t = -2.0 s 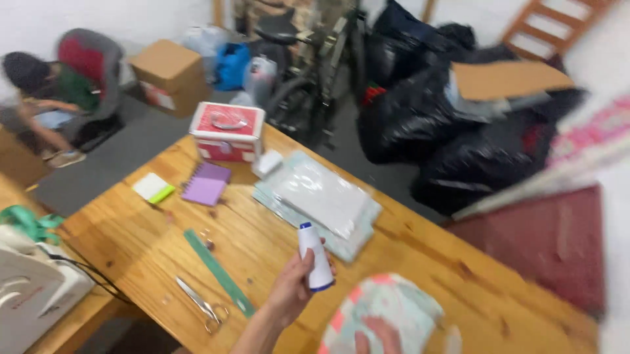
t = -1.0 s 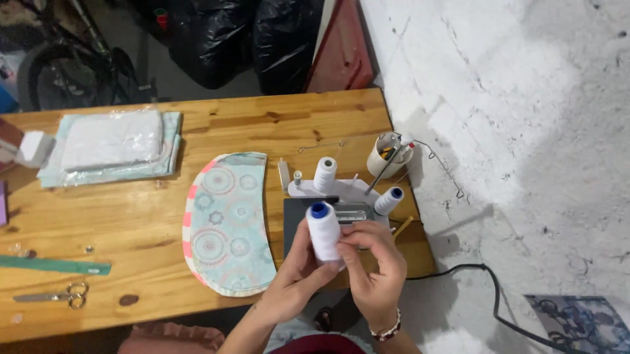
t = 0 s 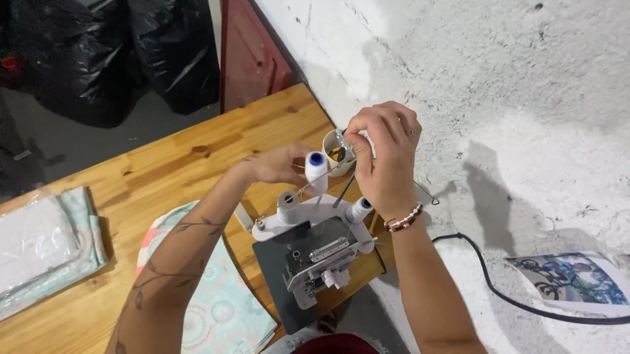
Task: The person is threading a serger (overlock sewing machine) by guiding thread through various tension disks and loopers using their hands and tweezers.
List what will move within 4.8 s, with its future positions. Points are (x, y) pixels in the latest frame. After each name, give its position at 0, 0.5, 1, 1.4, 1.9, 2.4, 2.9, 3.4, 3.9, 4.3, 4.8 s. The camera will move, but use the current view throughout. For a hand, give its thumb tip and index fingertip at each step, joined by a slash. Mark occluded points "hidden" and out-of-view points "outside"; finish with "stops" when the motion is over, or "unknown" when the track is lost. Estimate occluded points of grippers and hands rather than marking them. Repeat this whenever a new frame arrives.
white thread cone with blue core: (316, 173) (321, 199) stops
left hand: (313, 192)/(325, 166) (313, 207)/(333, 186) (338, 135)/(343, 134) (332, 153)/(334, 148) (341, 161)/(344, 155) (341, 155)/(344, 149) (343, 163)/(346, 157) (311, 133)/(311, 107) (366, 230)/(373, 218) (353, 226)/(356, 226) (351, 230)/(355, 228)
right hand: (347, 130)/(351, 139) (335, 138)/(341, 144) (346, 130)/(351, 139) (367, 155)/(360, 153) (355, 175)/(354, 168) (352, 177)/(353, 170) (345, 178)/(352, 166) (359, 185)/(359, 181) (373, 220)/(373, 217) (351, 237)/(353, 240) (351, 231)/(357, 235)

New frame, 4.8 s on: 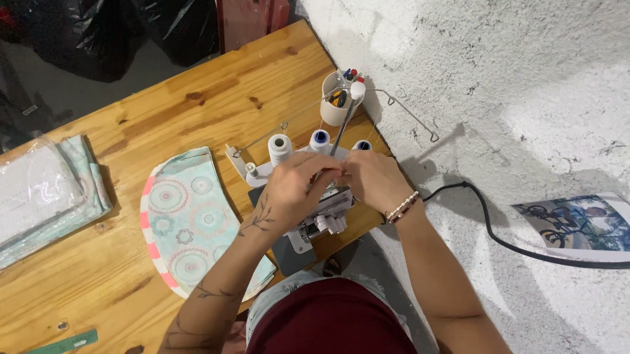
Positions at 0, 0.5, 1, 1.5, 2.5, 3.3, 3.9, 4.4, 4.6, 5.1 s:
left hand: (338, 170)/(343, 167) (343, 176)/(345, 175) (372, 175)/(376, 178) (330, 170)/(336, 172) (333, 179)/(336, 180) (369, 196)/(370, 197) (370, 193)/(373, 197) (351, 166)/(366, 169) (328, 154)/(362, 160) (322, 174)/(328, 167)
right hand: (344, 175)/(350, 179) (353, 179)/(357, 184) (387, 179)/(386, 183) (378, 184)/(376, 183) (342, 199)/(345, 202) (379, 200)/(381, 200) (381, 198)/(383, 199) (378, 195)/(378, 196) (378, 196)/(378, 197) (376, 200)/(374, 200)

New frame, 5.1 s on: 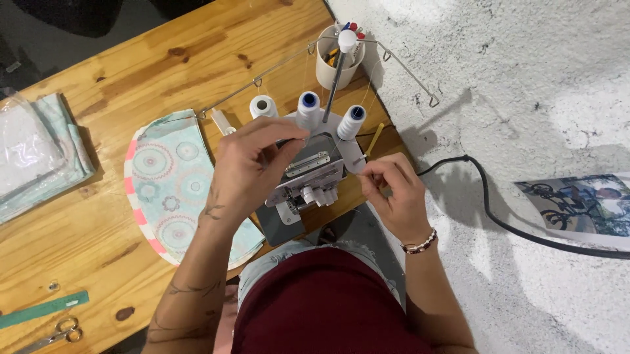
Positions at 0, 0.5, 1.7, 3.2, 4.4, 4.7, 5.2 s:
left hand: (302, 142)/(308, 133) (318, 129)/(324, 123) (325, 146)/(332, 127) (285, 147)/(304, 124) (342, 174)/(351, 161) (333, 160)/(341, 157) (333, 156)/(335, 156)
right hand: (365, 172)/(362, 173) (364, 172)/(363, 172) (359, 166)/(357, 167) (341, 160)/(339, 161) (346, 165)/(349, 165) (349, 161)/(345, 158) (366, 155)/(361, 151)

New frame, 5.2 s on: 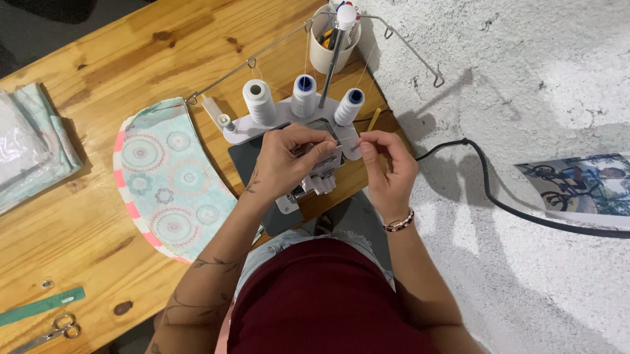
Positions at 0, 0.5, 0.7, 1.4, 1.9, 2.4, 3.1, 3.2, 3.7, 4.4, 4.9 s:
left hand: (332, 141)/(335, 141) (335, 146)/(339, 145) (336, 148)/(340, 145) (334, 149)/(339, 146) (335, 150)/(338, 147) (334, 150)/(336, 149) (337, 153)/(339, 151) (342, 156)/(342, 154) (333, 147)/(337, 151) (328, 144)/(333, 151) (324, 165)/(323, 158)
right hand: (367, 140)/(362, 136) (357, 140)/(351, 135) (352, 141)/(346, 139) (353, 141)/(348, 136) (347, 143)/(344, 144) (360, 141)/(354, 138) (346, 146)/(344, 149) (351, 142)/(349, 147) (366, 129)/(365, 137) (333, 152)/(330, 156) (333, 148)/(325, 150)

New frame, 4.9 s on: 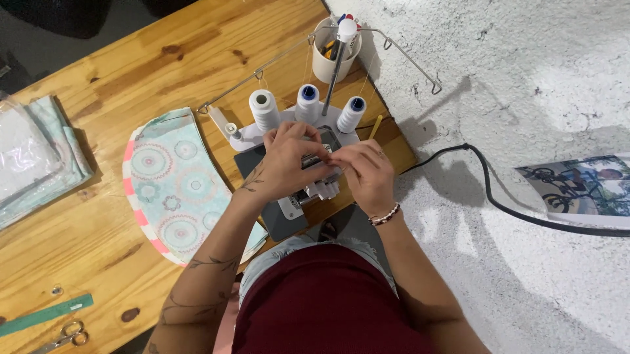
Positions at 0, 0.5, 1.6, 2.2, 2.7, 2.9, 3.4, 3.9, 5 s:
left hand: (328, 170)/(327, 164) (330, 165)/(324, 158) (332, 156)/(329, 136) (324, 149)/(315, 145) (326, 147)/(326, 143) (325, 146)/(324, 144) (325, 149)/(317, 150) (324, 149)/(327, 148) (318, 149)/(322, 150)
right hand: (336, 154)/(329, 156) (332, 152)/(328, 156) (339, 146)/(336, 152) (330, 151)/(349, 131) (331, 150)/(348, 161) (330, 150)/(337, 155) (329, 154)/(334, 134) (341, 146)/(336, 144) (325, 155)/(337, 143)

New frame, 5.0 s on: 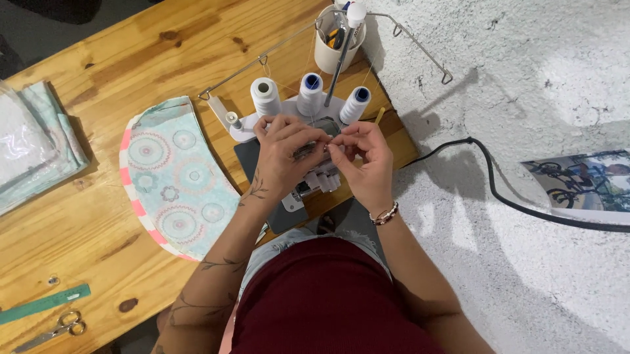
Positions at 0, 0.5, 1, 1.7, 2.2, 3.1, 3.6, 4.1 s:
left hand: (322, 139)/(327, 140) (320, 139)/(324, 144) (325, 136)/(326, 141) (332, 136)/(334, 131) (332, 143)/(337, 127) (343, 139)/(342, 136) (343, 141)/(344, 137) (344, 136)/(346, 137)
right hand: (329, 146)/(342, 134) (338, 140)/(341, 157) (331, 139)/(327, 142) (341, 136)/(338, 134) (357, 129)/(355, 130) (345, 137)/(351, 126) (358, 128)/(356, 136) (367, 126)/(360, 135)

